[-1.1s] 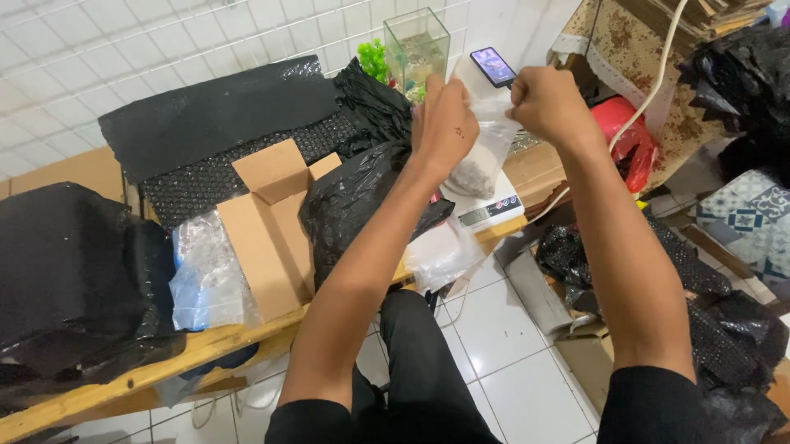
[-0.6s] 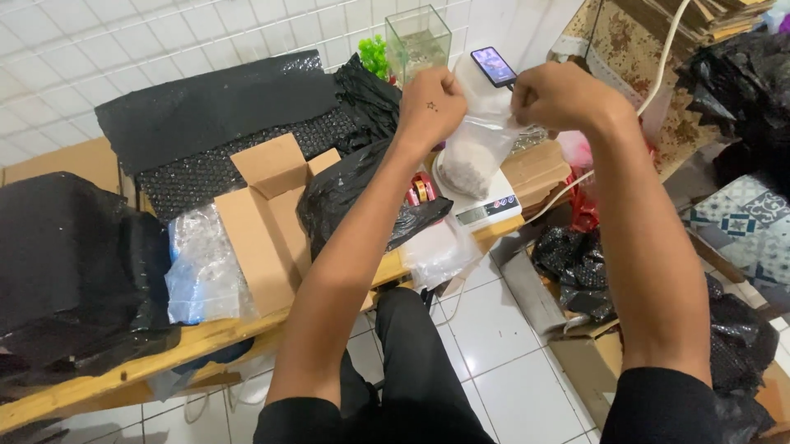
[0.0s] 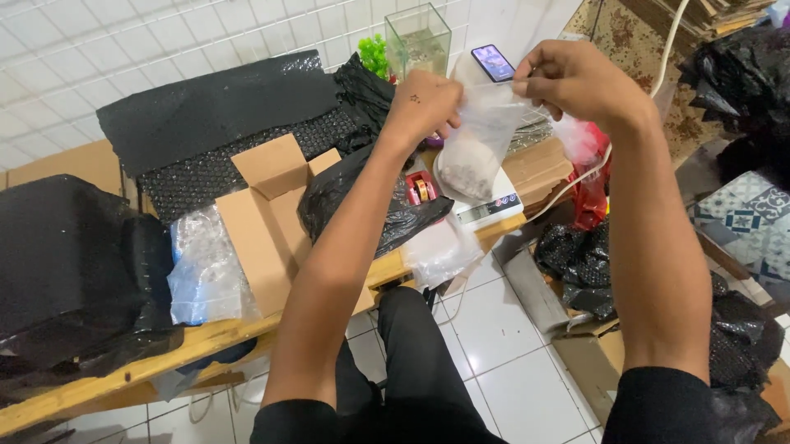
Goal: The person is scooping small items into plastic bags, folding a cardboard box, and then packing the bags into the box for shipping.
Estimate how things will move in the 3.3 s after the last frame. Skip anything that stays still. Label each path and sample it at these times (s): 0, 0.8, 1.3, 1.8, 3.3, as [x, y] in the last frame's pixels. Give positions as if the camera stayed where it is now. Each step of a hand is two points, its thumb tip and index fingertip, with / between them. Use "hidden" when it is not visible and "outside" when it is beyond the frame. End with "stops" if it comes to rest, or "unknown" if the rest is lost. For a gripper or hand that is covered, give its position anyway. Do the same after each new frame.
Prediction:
clear plastic bag of small white pieces: [474, 148] [475, 152] [482, 139] [456, 167] [460, 162]
left hand: [452, 97]/[458, 120] [485, 98]/[459, 112] [490, 173]/[482, 140] [437, 174]/[436, 172] [414, 148]/[420, 127]
right hand: [517, 92]/[519, 91] [492, 149]/[509, 99] [519, 86]/[505, 114] [496, 121]/[495, 132] [476, 160]/[488, 152]

